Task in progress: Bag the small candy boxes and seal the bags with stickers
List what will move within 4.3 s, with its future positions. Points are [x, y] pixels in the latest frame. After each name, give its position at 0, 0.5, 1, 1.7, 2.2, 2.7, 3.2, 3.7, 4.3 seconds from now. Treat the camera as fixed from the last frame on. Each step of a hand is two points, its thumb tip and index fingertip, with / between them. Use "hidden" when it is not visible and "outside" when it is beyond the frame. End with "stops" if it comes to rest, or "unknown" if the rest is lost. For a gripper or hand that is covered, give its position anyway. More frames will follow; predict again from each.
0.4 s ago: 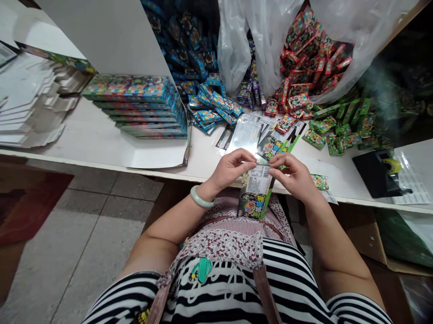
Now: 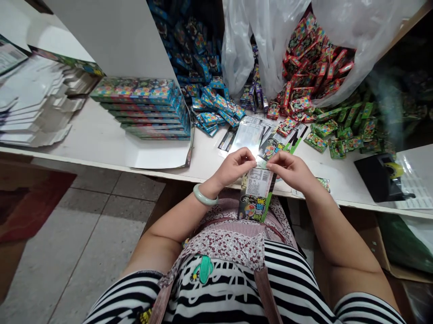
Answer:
printed plastic candy bag: [256, 193] [256, 193] [256, 190] [258, 189] [262, 191] [258, 192] [260, 193] [248, 156] [249, 160]
small clear sticker: hidden hidden hidden [320, 164] [312, 164] [262, 160] hidden hidden hidden
left hand: [258, 161]/[253, 163] [254, 170]/[255, 165] [253, 165]/[250, 164] [255, 163]/[252, 162] [263, 166]/[259, 164] [260, 164]/[257, 165] [265, 170]/[265, 162] [226, 142]/[223, 135] [241, 164]/[240, 143]
right hand: [264, 163]/[270, 167] [270, 171]/[270, 170] [295, 164]/[291, 160] [320, 164]/[319, 163] [310, 164]/[313, 163] [260, 162]/[265, 162] [261, 165]/[263, 162] [318, 143]/[322, 139] [315, 140]/[311, 136]

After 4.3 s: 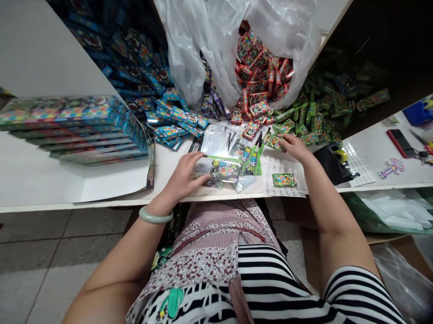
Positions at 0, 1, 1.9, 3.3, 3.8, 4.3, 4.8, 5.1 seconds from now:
small green candy box: [275, 141] [245, 158] [246, 169] hidden hidden hidden hidden hidden
small red candy box: [251, 131] [251, 131] [251, 131] [251, 131] [249, 133] [250, 132] [241, 166] [235, 164]
left hand: [209, 176]/[205, 154] [218, 184]/[214, 149] [221, 192]/[223, 159] [224, 188]/[221, 156] [218, 186]/[212, 152] [216, 184]/[209, 150] [219, 191]/[216, 154] [221, 187]/[215, 152]
right hand: [277, 141]/[274, 137] [251, 172]/[242, 152] [253, 180]/[238, 166] [236, 168]/[230, 158] [248, 140]/[249, 133] [247, 140]/[249, 129] [246, 177]/[232, 164] [233, 179]/[223, 151]

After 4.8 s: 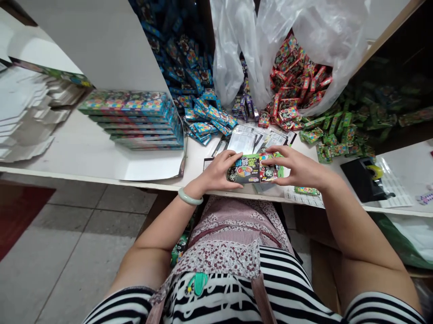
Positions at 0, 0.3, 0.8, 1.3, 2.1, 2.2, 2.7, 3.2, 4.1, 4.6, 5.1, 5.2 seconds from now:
printed plastic candy bag: [244, 168] [247, 165] [242, 163] [230, 161] [237, 164] [234, 165] [237, 168] [241, 174] [234, 173] [228, 168] [232, 166] [235, 166]
small purple candy box: hidden hidden hidden [258, 115] [272, 145] [275, 148] [268, 163] [263, 174] hidden hidden hidden hidden
small blue candy box: [227, 120] [227, 120] [227, 120] [227, 120] [227, 120] [227, 120] [227, 120] [227, 120] [227, 120] [219, 120] [257, 140] [262, 144]
left hand: [242, 188]/[245, 153] [245, 185]/[244, 151] [241, 184]/[238, 148] [233, 181]/[227, 145] [238, 184]/[236, 150] [236, 183]/[233, 150] [236, 187]/[236, 153] [238, 193]/[241, 159] [234, 194]/[234, 155] [229, 191]/[227, 152] [233, 187]/[230, 151] [235, 185]/[233, 151]
right hand: [272, 178]/[260, 165] [260, 178]/[254, 151] [256, 125]/[258, 121] [266, 114]/[267, 111] [271, 152]/[270, 141] [270, 154]/[275, 142] [271, 175]/[264, 155] [267, 186]/[256, 169] [237, 131]/[236, 126] [223, 125]/[223, 117] [252, 152]/[259, 138] [259, 155]/[268, 145]

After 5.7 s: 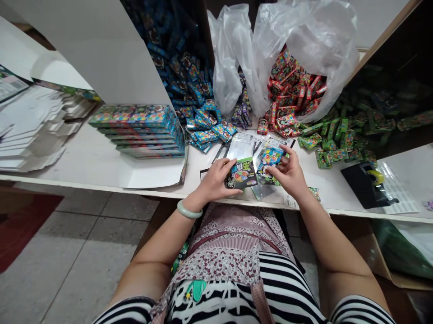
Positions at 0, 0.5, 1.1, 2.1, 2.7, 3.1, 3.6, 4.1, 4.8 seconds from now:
printed plastic candy bag: [241, 174] [240, 174] [241, 170] [252, 198] [252, 203] [252, 205] [253, 213] [255, 217] [255, 217]
small blue candy box: [270, 161] [261, 170] [255, 167] hidden hidden hidden hidden hidden hidden
left hand: [241, 192]/[237, 159] [241, 194]/[236, 160] [245, 188]/[236, 157] [246, 193]/[241, 168] [247, 181]/[245, 168] [252, 186]/[249, 182] [250, 184]/[248, 183] [254, 181]/[249, 184] [252, 193]/[253, 190]
right hand: [266, 168]/[276, 147] [262, 172]/[263, 156] [253, 171]/[252, 160] [265, 183]/[268, 176] [265, 184]/[265, 180] [263, 184]/[266, 183] [256, 184]/[258, 181] [260, 184]/[265, 183] [265, 192]/[265, 187]

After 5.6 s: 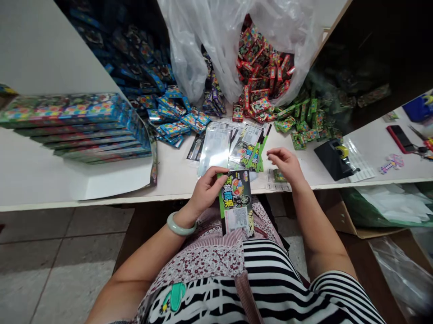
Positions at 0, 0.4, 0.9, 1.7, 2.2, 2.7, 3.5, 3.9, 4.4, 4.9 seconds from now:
printed plastic candy bag: [236, 203] [236, 202] [237, 201] [239, 203] [239, 203] [238, 203] [30, 83] [82, 103] [76, 109] [70, 119]
stack of bagged candy boxes: [80, 126] [80, 126] [80, 126] [80, 126] [80, 126] [80, 126] [80, 126] [80, 126] [90, 134] [81, 136]
white cardboard display box: [70, 106] [70, 106] [70, 106] [70, 106] [70, 106] [70, 106] [70, 106] [70, 106] [70, 106] [62, 95]
small clear sticker: hidden [284, 157] [283, 159] [237, 169] [237, 169] [230, 168] hidden hidden hidden hidden
left hand: [227, 177]/[229, 173] [228, 175]/[227, 172] [228, 175]/[227, 172] [233, 176]/[234, 175] [237, 176]/[234, 175] [236, 185]/[227, 168] [5, 107]/[6, 86] [48, 115]/[42, 90] [24, 103]/[52, 118] [6, 120]/[37, 128]
right hand: [267, 157]/[265, 156] [285, 156]/[283, 155] [283, 155]/[285, 157] [237, 172]/[243, 172] [236, 172]/[243, 170] [232, 174]/[236, 169] [241, 165]/[245, 165] [224, 163]/[230, 164] [100, 93]/[123, 112] [93, 128]/[112, 110]

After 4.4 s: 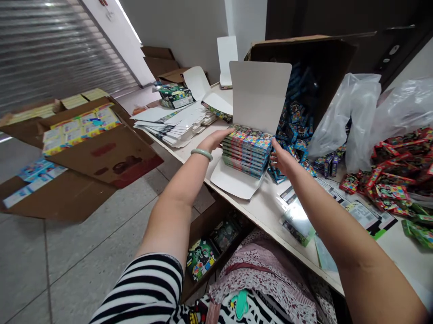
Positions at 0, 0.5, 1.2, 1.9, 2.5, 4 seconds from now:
printed plastic candy bag: [250, 138] [246, 143] [235, 176] [234, 183] [237, 182] hidden
stack of bagged candy boxes: [246, 152] [245, 153] [241, 168] [241, 167] [243, 168] [240, 171]
white cardboard display box: [253, 127] [254, 132] [250, 143] [248, 147] [249, 147] [251, 145]
left hand: [236, 129]/[236, 137] [229, 136]/[230, 140] [215, 174]/[216, 158] [213, 166]/[217, 167] [220, 168]/[220, 159] [244, 171]/[241, 167]
right hand: [271, 137]/[267, 146] [256, 153]/[264, 144] [248, 192]/[259, 170] [249, 197]/[245, 184] [250, 196]/[257, 176] [241, 157]/[251, 153]

